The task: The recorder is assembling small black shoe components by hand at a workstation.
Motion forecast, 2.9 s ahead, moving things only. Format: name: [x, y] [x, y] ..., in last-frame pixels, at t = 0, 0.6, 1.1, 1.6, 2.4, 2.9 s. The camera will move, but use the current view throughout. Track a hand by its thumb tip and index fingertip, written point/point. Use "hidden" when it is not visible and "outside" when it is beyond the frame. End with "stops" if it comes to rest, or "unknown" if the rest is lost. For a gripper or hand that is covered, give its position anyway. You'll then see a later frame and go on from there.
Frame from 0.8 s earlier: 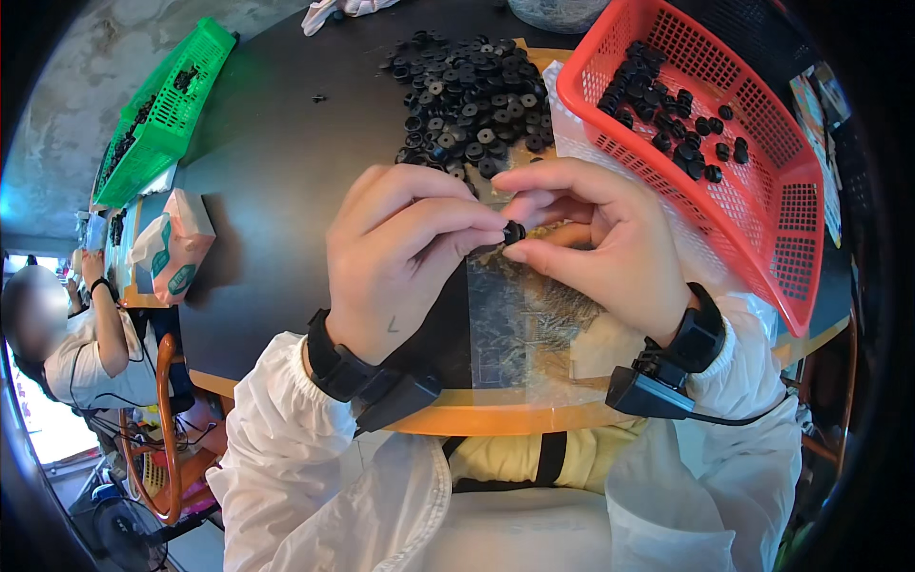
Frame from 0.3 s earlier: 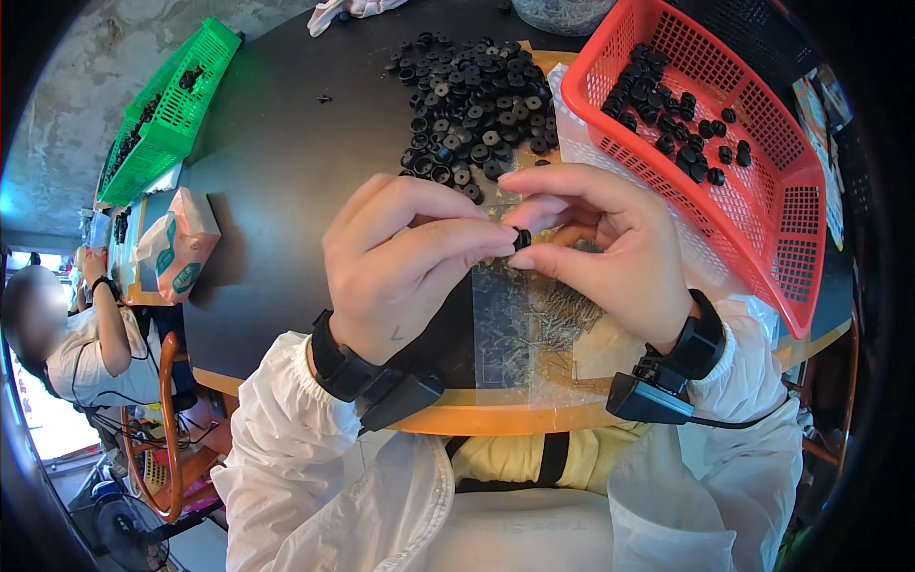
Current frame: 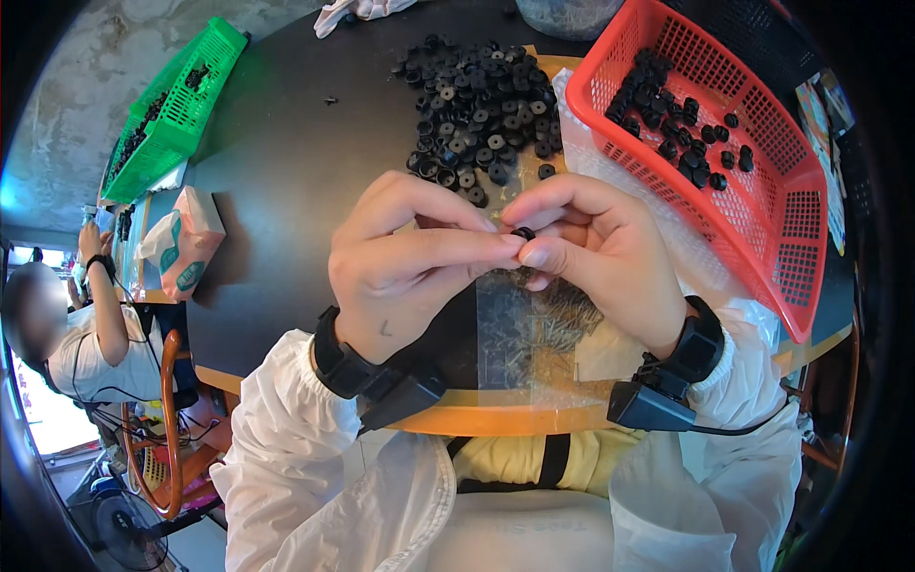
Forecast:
black round plastic cap: [523, 235] [531, 215] [539, 202] [529, 226] [533, 234] [533, 274]
black round plastic disc: hidden hidden [500, 206] [505, 228] [516, 236] [518, 270]
left hand: [494, 257]/[513, 242] [452, 184]/[426, 138] [481, 226]/[485, 186] [493, 247]/[490, 207] [501, 261]/[499, 214] [505, 279]/[516, 239]
right hand: [521, 252]/[505, 207] [540, 231]/[523, 204] [542, 225]/[542, 183] [535, 248]/[531, 207] [537, 254]/[537, 218] [534, 300]/[515, 248]

